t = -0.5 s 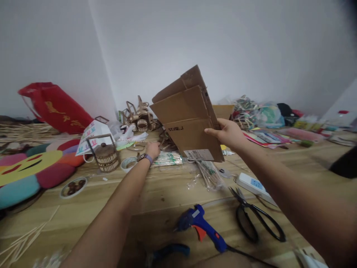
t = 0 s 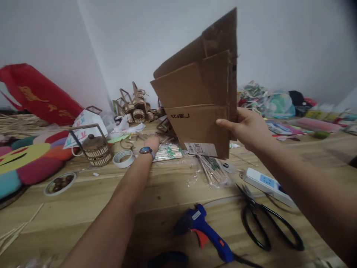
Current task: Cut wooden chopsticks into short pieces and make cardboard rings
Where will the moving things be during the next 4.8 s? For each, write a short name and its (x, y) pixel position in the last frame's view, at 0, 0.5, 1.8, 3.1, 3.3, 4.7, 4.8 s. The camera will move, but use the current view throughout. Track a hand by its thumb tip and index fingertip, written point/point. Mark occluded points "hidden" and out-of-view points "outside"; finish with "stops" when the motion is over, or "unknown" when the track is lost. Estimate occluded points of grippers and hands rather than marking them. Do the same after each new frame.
flattened cardboard box: (200, 97) (202, 92) (194, 85) (148, 143) (143, 145) (140, 168) (140, 168)
corrugated paper strip: hidden hidden (174, 125) outside outside outside outside
blue-handled pliers: (157, 258) (157, 258) (157, 258) (157, 258) (157, 258) outside (150, 267)
right hand: (215, 122)/(215, 117) (223, 108)/(222, 103) (215, 107)/(214, 102) (159, 176)/(161, 171) (160, 177)/(163, 168) outside outside

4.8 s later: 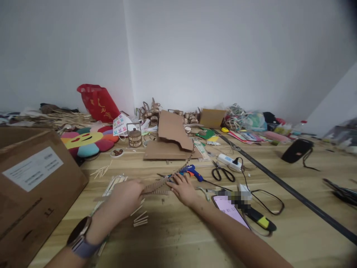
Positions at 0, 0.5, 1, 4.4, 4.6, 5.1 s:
flattened cardboard box: (171, 138) (171, 138) (171, 138) (170, 136) (167, 132) (169, 127)
corrugated paper strip: (170, 177) (171, 186) (153, 185) (153, 152) stops
left hand: (139, 193)/(142, 196) (148, 220)/(149, 232) (149, 212)/(153, 221) (156, 215)/(157, 215) (156, 210)/(155, 212) (151, 168)/(150, 172)
right hand: (172, 190)/(167, 184) (187, 218)/(173, 195) (189, 210)/(178, 206) (181, 154)/(175, 149) (182, 147)/(178, 144) (184, 141)/(180, 138)

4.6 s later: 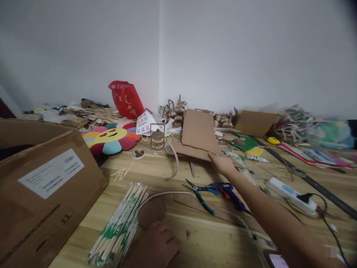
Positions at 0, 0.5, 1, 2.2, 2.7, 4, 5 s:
flattened cardboard box: (198, 139) (200, 133) (200, 131) (200, 132) stops
left hand: (177, 249)/(175, 250) (173, 184)/(172, 188) (177, 153)/(175, 150) unknown
right hand: (214, 161)/(207, 155) (218, 153)/(211, 148) (222, 150)/(216, 146) (219, 153)/(211, 149) (218, 155)/(210, 150) (217, 156)/(210, 152) (216, 157)/(209, 152)

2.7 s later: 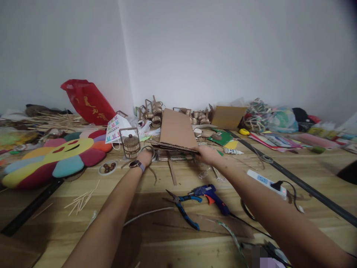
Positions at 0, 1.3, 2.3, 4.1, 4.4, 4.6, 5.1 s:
flattened cardboard box: (177, 134) (178, 134) (177, 136) (177, 142) (178, 141) (178, 141) (179, 145)
white tape roll: (148, 152) hidden hidden (142, 155) (142, 153) (141, 153) (133, 150)
right hand: (197, 155)/(190, 151) (196, 157)/(189, 153) (195, 158)/(189, 153) (196, 168)/(184, 158) (197, 168)/(185, 157) (197, 169)/(185, 158) (192, 171)/(182, 164)

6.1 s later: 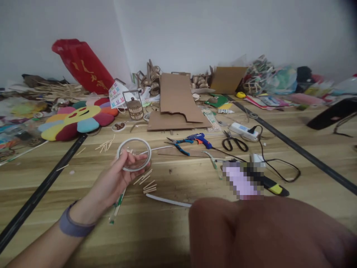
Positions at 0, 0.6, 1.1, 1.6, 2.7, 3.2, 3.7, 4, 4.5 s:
white tape roll: (134, 155) (119, 191) (130, 225) (178, 230) (177, 196) (175, 203) (176, 198) (175, 197) (173, 190)
cardboard strip with white tape: (168, 201) (168, 201) (168, 201) (187, 196) hidden (214, 195) stops
left hand: (129, 149)/(131, 164) (119, 186)/(116, 205) (125, 228)/(130, 244) (171, 240)/(178, 232) (175, 193)/(180, 198) (170, 197)/(171, 207) (165, 193)/(168, 203) (169, 198)/(172, 194) (166, 200)/(171, 194)

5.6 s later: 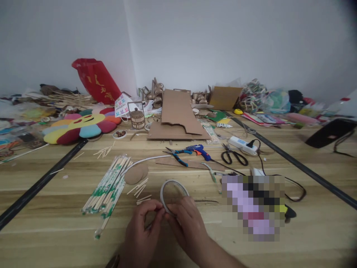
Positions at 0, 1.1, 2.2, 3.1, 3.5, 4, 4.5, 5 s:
white tape roll: (175, 197) (175, 197) (180, 196) (198, 183) (190, 182) (182, 189) (139, 148) (139, 148)
cardboard strip with white tape: (202, 201) (202, 201) (202, 201) (202, 201) (202, 201) (202, 201) (173, 209) (181, 192)
left hand: (158, 210)/(158, 207) (159, 209)/(158, 207) (152, 205)/(152, 198) (152, 197)/(153, 200) (145, 183)/(146, 183) (175, 195)/(177, 204) (143, 164)/(145, 161) (142, 179)/(140, 168)
right hand: (168, 214)/(166, 212) (168, 214)/(167, 213) (190, 193)/(186, 196) (204, 174)/(204, 169) (193, 180)/(195, 180) (190, 188)/(187, 181) (184, 211)/(176, 212) (191, 193)/(188, 196)

